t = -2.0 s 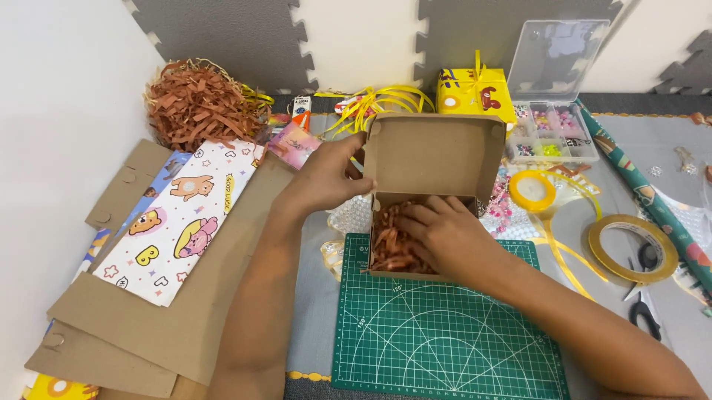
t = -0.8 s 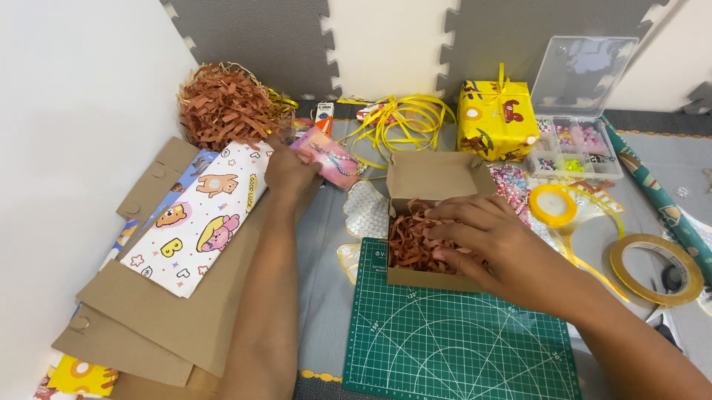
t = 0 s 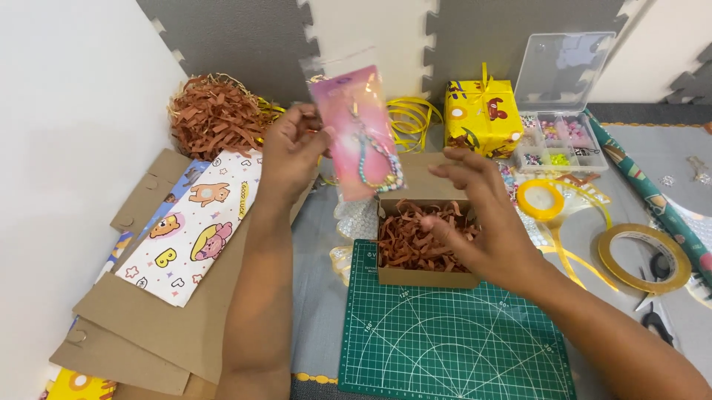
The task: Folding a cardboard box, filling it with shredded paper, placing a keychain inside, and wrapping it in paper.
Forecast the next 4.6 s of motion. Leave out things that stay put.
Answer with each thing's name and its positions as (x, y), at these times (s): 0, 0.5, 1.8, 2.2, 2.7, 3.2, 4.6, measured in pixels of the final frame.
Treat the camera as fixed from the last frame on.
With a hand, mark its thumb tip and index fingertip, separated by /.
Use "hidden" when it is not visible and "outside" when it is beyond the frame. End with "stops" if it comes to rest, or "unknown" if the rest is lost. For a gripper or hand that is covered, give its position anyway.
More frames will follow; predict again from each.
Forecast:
beaded keychain in pink packet: (356, 131) (460, 127) (422, 158) (407, 176) (432, 208) (436, 219) (482, 203)
left hand: (332, 131)/(328, 118) (326, 161)/(330, 169) (251, 109)/(254, 98) (303, 89)/(313, 90) (426, 175)/(431, 158) (423, 168)/(433, 160) (440, 329)/(442, 291)
right hand: (425, 222)/(433, 172) (473, 182)/(465, 155) (447, 201)/(433, 176) (436, 209)/(421, 191) (451, 185)/(459, 153) (472, 175)/(469, 176) (485, 174)/(485, 171)

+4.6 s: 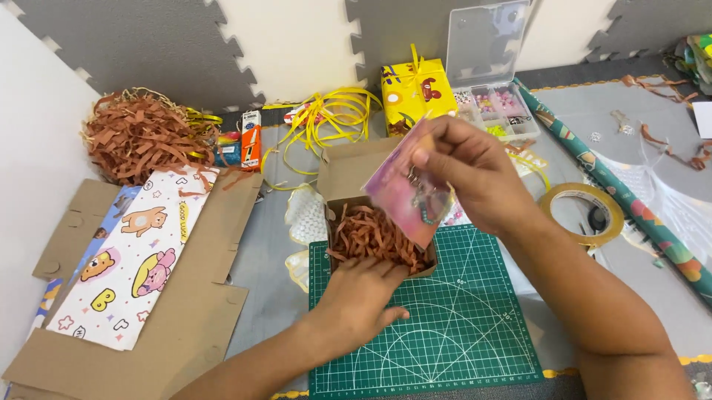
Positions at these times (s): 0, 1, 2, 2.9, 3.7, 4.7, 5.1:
brown cardboard box: (376, 220) (387, 256) (392, 265) (404, 268) (400, 259) (382, 265) (375, 258)
beaded keychain in pink packet: (411, 189) (393, 289) (384, 290) (406, 275) (398, 293) (383, 286) (368, 280)
brown shredded paper filling: (376, 238) hidden (413, 321) (429, 306) (435, 308) (377, 327) (364, 321)
left hand: (406, 316)/(403, 278) (319, 347)/(319, 313) (341, 356)/(348, 320) (373, 288)/(338, 302) (411, 348)/(417, 349) (289, 215)/(304, 207) (314, 233)/(324, 211)
right hand: (416, 157)/(416, 154) (363, 272)/(342, 255) (373, 274)/(355, 265) (394, 250)/(350, 254) (393, 277)/(358, 293) (426, 222)/(447, 221) (419, 269)/(423, 266)

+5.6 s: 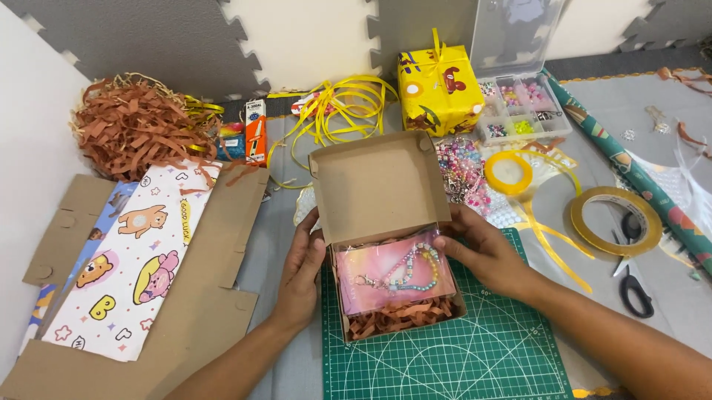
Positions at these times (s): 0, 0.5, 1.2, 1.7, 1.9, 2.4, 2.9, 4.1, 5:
brown cardboard box: (387, 244) (389, 251) (392, 270) (397, 286) (395, 288) (396, 282) (395, 259) (389, 251) (391, 249)
left hand: (315, 240)/(317, 205) (326, 256)/(329, 224) (323, 255)/(332, 233) (333, 263)/(349, 238) (318, 267)/(335, 238) (370, 324)/(357, 264) (362, 307)/(323, 232) (369, 305)/(337, 229) (364, 311)/(321, 217)
right hand: (432, 241)/(423, 205) (450, 235)/(430, 215) (451, 239)/(437, 226) (448, 244)/(432, 226) (459, 245)/(430, 226) (473, 347)/(433, 221) (452, 304)/(445, 205) (445, 269)/(438, 219) (425, 278)/(431, 239)

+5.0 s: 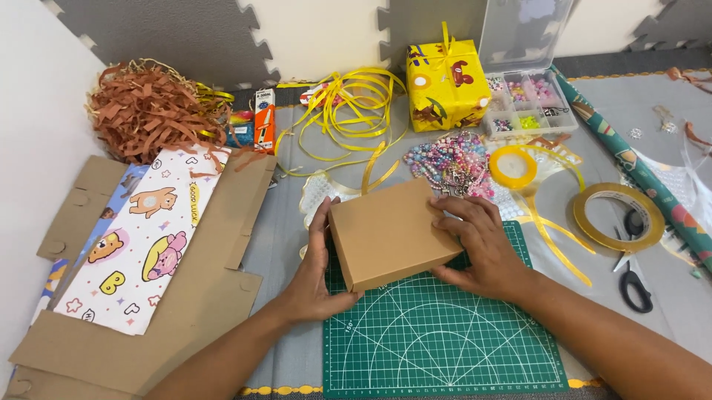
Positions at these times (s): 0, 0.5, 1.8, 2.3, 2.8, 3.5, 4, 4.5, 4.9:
brown cardboard box: (394, 236) (403, 233) (405, 243) (416, 249) (400, 251) (380, 251) (377, 255) (386, 248) (393, 246)
brown shredded paper filling: hidden hidden (395, 275) (413, 286) hidden hidden hidden hidden hidden
left hand: (365, 295)/(327, 201) (374, 294)/(329, 206) (371, 299)/(336, 211) (372, 312)/(344, 211) (369, 301)/(341, 205) (360, 288)/(336, 200) (365, 303)/(335, 201) (370, 290)/(339, 206) (354, 293)/(344, 208)
right hand: (426, 266)/(434, 227) (431, 264)/(423, 239) (435, 259)/(443, 216) (466, 218)/(472, 179) (466, 260)/(445, 213) (436, 297)/(426, 221) (423, 302)/(420, 226) (431, 315)/(415, 232) (426, 294)/(416, 229)

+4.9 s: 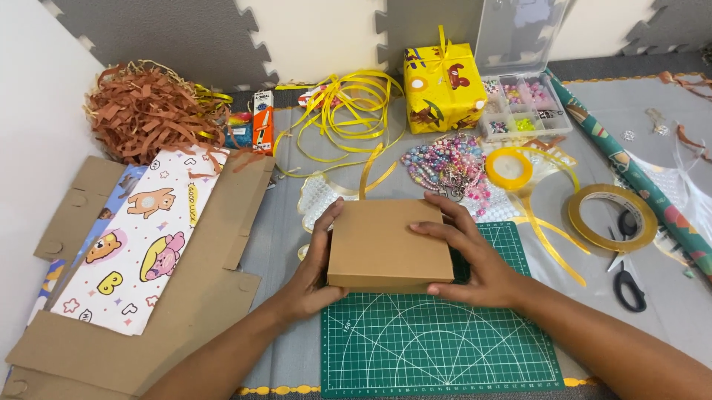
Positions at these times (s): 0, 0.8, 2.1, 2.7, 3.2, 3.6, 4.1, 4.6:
brown cardboard box: (389, 246) (385, 232) (390, 232) (326, 183) (356, 148) (345, 115) (334, 121) (334, 121)
white bear-print wrapping paper: (139, 239) (139, 239) (139, 239) (139, 239) (139, 239) (139, 239) (139, 239) (118, 241)
left hand: (351, 292)/(341, 208) (367, 291)/(319, 202) (381, 302)/(386, 204) (315, 239)/(281, 150) (351, 192)/(320, 132) (351, 151)/(313, 102) (255, 199)/(230, 156) (169, 222)/(157, 237)
right hand: (423, 293)/(413, 228) (422, 294)/(424, 214) (422, 267)/(415, 217) (423, 262)/(416, 217) (423, 263)/(410, 228) (425, 267)/(411, 241) (427, 264)/(411, 239) (431, 263)/(415, 237)

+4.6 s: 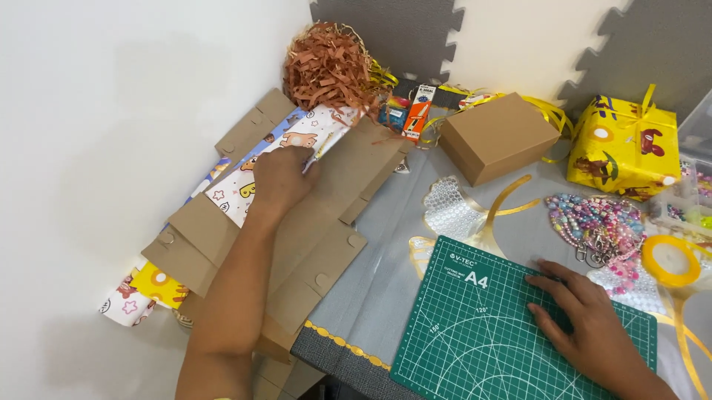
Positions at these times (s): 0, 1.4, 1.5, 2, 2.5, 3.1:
white bear-print wrapping paper: (284, 164) (416, 155) (468, 200) (538, 276) (552, 196) (564, 263)
left hand: (312, 166)/(299, 174) (401, 188)/(385, 131) (446, 225)/(444, 178) (498, 256)/(505, 243) (447, 207)/(447, 196) (482, 289)/(485, 261)
right hand: (532, 312)/(525, 280) (528, 314)/(523, 281) (523, 319)/(524, 286) (514, 362)/(530, 306) (602, 300)/(643, 264) (487, 386)/(524, 299)

